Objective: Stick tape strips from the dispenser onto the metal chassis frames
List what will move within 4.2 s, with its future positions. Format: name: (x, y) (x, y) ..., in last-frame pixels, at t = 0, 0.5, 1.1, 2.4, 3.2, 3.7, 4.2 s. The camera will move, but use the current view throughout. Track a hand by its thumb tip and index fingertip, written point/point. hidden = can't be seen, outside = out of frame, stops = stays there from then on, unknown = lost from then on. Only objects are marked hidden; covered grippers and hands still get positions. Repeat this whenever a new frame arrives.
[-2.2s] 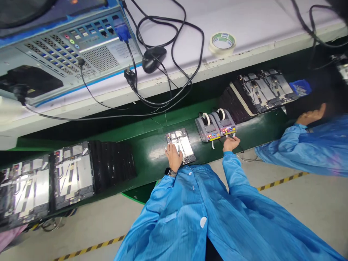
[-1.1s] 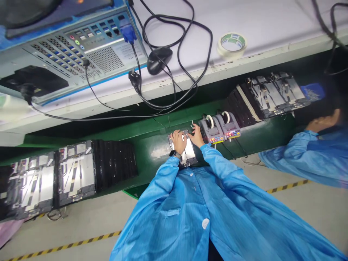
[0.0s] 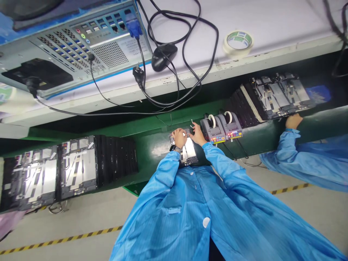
white tape strip: (192, 122) (188, 122) (182, 122) (185, 120) (194, 128) (177, 130) (169, 133)
left hand: (185, 135)/(186, 134) (185, 134)/(186, 133) (186, 134)/(185, 133) (186, 134)/(184, 133) (187, 134)/(185, 133) (166, 142)/(165, 139) (172, 142)/(170, 139)
right hand: (190, 134)/(192, 123) (192, 133)/(189, 123) (189, 133)/(183, 123) (187, 136)/(185, 121) (189, 137)/(194, 129) (179, 141)/(178, 131) (176, 140)/(171, 134)

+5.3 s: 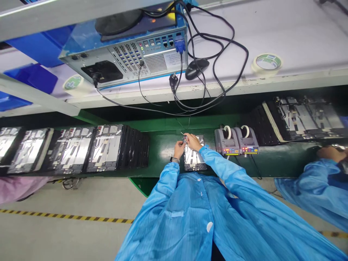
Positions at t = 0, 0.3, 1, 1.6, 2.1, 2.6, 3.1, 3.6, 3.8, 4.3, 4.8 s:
white tape strip: (182, 133) (182, 135) (185, 143) stops
right hand: (189, 141)/(184, 135) (189, 141)/(183, 136) (188, 148)/(187, 144) (187, 144)/(187, 143) (187, 144)/(187, 143) (188, 144)/(187, 143) (188, 143)/(187, 143) (189, 145)/(187, 145) (193, 145)/(188, 142) stops

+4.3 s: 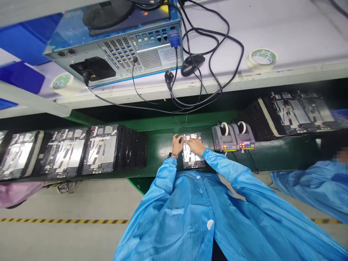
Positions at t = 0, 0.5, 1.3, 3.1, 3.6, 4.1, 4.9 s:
metal chassis frame: (193, 151) (193, 151) (192, 151) (156, 151) stops
white tape strip: (226, 154) (226, 154) (226, 154) (222, 156) (228, 157) (207, 155) (186, 144)
left hand: (183, 140)/(185, 137) (184, 139)/(184, 137) (186, 148)/(182, 142) (153, 162)/(147, 160) (181, 147)/(182, 149) stops
right hand: (190, 145)/(184, 140) (190, 144)/(185, 141) (201, 155)/(201, 149) (225, 156)/(226, 156) (228, 154)/(226, 156) (207, 156)/(207, 158) (188, 145)/(188, 146)

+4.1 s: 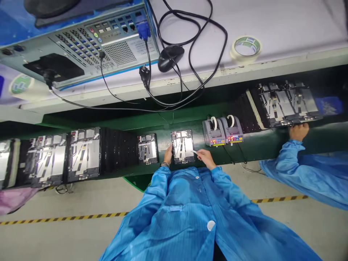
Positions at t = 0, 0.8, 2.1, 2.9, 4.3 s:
white tape strip: (195, 152) (178, 141) (174, 140) (176, 140) (183, 142)
left hand: (172, 144)/(175, 146) (171, 142)/(174, 145) (174, 141)/(173, 144) (174, 142)/(173, 141) (186, 153)/(185, 145)
right hand: (196, 152)/(197, 153) (178, 141)/(178, 142) (179, 141)/(178, 142) unknown

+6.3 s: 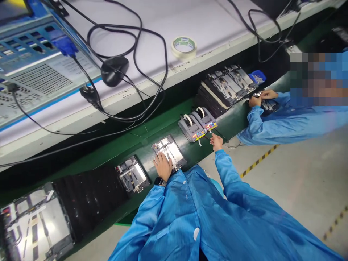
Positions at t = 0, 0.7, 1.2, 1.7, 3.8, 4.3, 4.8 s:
white tape strip: (210, 132) (216, 132) (216, 130) (222, 133) (163, 130) stops
right hand: (213, 132)/(214, 135) (215, 133)/(215, 134) (211, 129)/(216, 131) (215, 133)/(220, 132) (172, 139)/(164, 133) (172, 140)/(164, 131) (170, 141)/(165, 130)

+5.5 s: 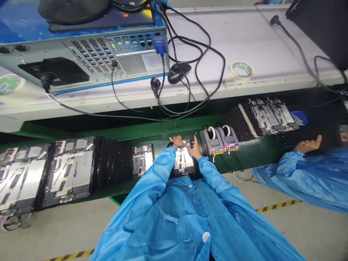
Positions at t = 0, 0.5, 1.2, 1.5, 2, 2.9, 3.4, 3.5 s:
white tape strip: (195, 134) (175, 139) (170, 135) (171, 136) (174, 145) stops
left hand: (187, 145)/(182, 139) (169, 149)/(168, 147) (173, 148)/(172, 147) (173, 147)/(171, 147) (173, 148)/(170, 145) (172, 148)/(173, 144) stops
right hand: (188, 146)/(194, 136) (178, 150)/(175, 141) (175, 147)/(170, 137) (177, 147)/(171, 138) (176, 151)/(175, 146) stops

